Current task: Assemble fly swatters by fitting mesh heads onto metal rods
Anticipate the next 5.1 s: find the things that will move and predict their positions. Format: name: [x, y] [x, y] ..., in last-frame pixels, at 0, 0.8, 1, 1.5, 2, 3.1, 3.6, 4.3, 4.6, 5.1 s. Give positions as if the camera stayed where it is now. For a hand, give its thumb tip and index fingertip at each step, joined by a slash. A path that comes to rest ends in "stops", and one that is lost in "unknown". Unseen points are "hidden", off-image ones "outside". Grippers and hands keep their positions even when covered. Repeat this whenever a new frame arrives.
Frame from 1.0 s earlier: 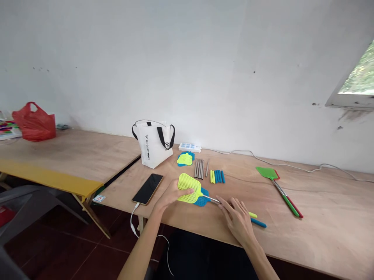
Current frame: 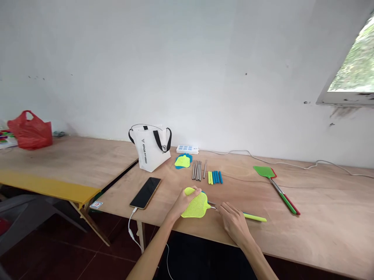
yellow fly swatter: [214, 208] [204, 201] [204, 200] stops
blue fly swatter: [213, 205] [206, 198] [206, 196] [208, 194] stops
left hand: [202, 190]/[200, 195] [188, 194]/[187, 194] [187, 191]/[183, 188] [187, 190]/[185, 185] [185, 190]/[186, 184] [181, 188]/[183, 183] stops
right hand: [223, 209]/[217, 214] [224, 207]/[218, 202] [229, 206]/[225, 202] [236, 205]/[234, 197] [236, 205]/[233, 194] stops

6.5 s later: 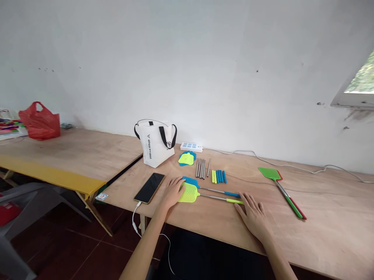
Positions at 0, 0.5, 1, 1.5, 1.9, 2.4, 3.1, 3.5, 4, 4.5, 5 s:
yellow fly swatter: [209, 198] [209, 198] [211, 196] [212, 197] [214, 197] [222, 198] [217, 209] [221, 197] [221, 197] [220, 205] [215, 207]
left hand: [184, 185]/[186, 180] [184, 185]/[187, 180] [200, 192]/[202, 189] [209, 197]/[205, 200] [204, 194]/[202, 197] [205, 193]/[201, 198] [216, 208]/[212, 211] [202, 194]/[199, 198] [195, 189]/[193, 195] [214, 202]/[210, 207] [216, 208]/[211, 211]
right hand: [237, 205]/[239, 194] [236, 205]/[234, 200] [239, 203]/[237, 203] [232, 204]/[230, 204] [238, 204]/[236, 204] [253, 204]/[250, 204] [221, 210]/[221, 215] [246, 204]/[243, 205] [255, 204]/[255, 207] [232, 207]/[232, 213] [222, 210]/[223, 216]

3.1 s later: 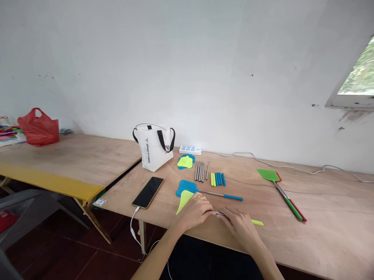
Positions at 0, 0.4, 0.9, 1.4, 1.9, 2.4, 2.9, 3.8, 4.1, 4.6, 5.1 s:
yellow fly swatter: [216, 213] [220, 200] [220, 200] [219, 209] [215, 211] [225, 203] [222, 200] [213, 211] stops
left hand: [215, 212]/[212, 215] [201, 198]/[198, 202] [194, 193]/[192, 199] [214, 206]/[209, 211] [215, 212]/[211, 215] [200, 198]/[197, 203] [195, 192]/[193, 198] [212, 209]/[207, 213] stops
right hand: [220, 214]/[220, 220] [246, 207]/[243, 209] [254, 207]/[255, 210] [232, 211]/[231, 217] [221, 214]/[223, 220] [261, 208]/[261, 211] [257, 209]/[255, 211] [222, 213]/[221, 220] [221, 213]/[222, 218] [220, 214]/[223, 218] [224, 214]/[228, 220]

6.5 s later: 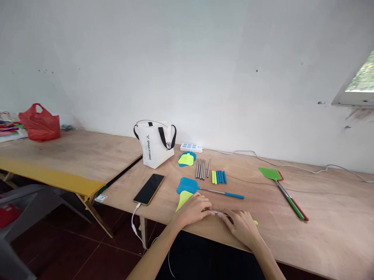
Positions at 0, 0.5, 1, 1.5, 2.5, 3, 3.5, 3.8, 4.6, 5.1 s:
yellow fly swatter: [215, 212] [210, 204] stops
blue fly swatter: [210, 191] [210, 191] [214, 197] [218, 185] [217, 203] [226, 195] [224, 198] [218, 204] [213, 206] [223, 200]
left hand: [215, 214]/[208, 214] [207, 205]/[205, 199] [207, 208]/[206, 203] [207, 201]/[204, 201] [213, 202]/[207, 205] [199, 190]/[195, 194] [199, 190]/[194, 196] [216, 203]/[206, 207] [216, 208]/[206, 209] [204, 196]/[196, 200]
right hand: [221, 213]/[225, 220] [228, 206]/[227, 195] [233, 204]/[233, 204] [240, 200]/[240, 201] [228, 207]/[227, 211] [262, 205]/[260, 204] [257, 207]/[253, 207] [232, 209]/[228, 208] [224, 211]/[220, 210] [262, 209]/[259, 209]

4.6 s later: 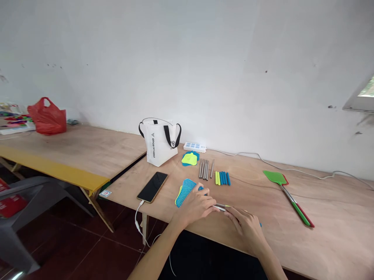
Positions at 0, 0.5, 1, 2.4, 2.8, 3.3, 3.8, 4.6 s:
blue fly swatter: [218, 208] [228, 202] [231, 199] [219, 210] [217, 210] [217, 211] [215, 206] [215, 199]
left hand: [220, 209]/[210, 209] [209, 197]/[200, 201] [201, 191]/[193, 196] [221, 212]/[210, 212] [219, 212]/[208, 213] [220, 213]/[207, 213] [215, 209]/[208, 207] [204, 197]/[209, 198]
right hand: [228, 213]/[223, 211] [266, 213]/[263, 212] [277, 214]/[274, 212] [225, 212]/[224, 215] [223, 213]/[220, 214] [222, 213]/[221, 215] [225, 212]/[220, 207] [237, 207]/[234, 207]

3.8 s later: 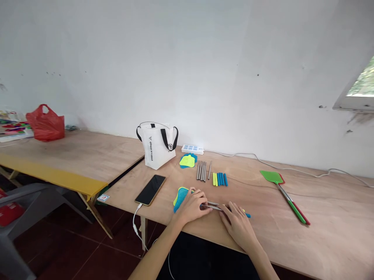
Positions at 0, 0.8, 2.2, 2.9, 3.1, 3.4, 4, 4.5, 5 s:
left hand: [213, 210]/[206, 209] [202, 198]/[207, 200] [189, 189]/[191, 186] stops
right hand: [222, 212]/[218, 208] [235, 208]/[232, 207] [237, 208]/[239, 206] [236, 208]/[239, 206] [236, 207]/[239, 207] [236, 207]/[239, 207] [236, 208]/[237, 202] stops

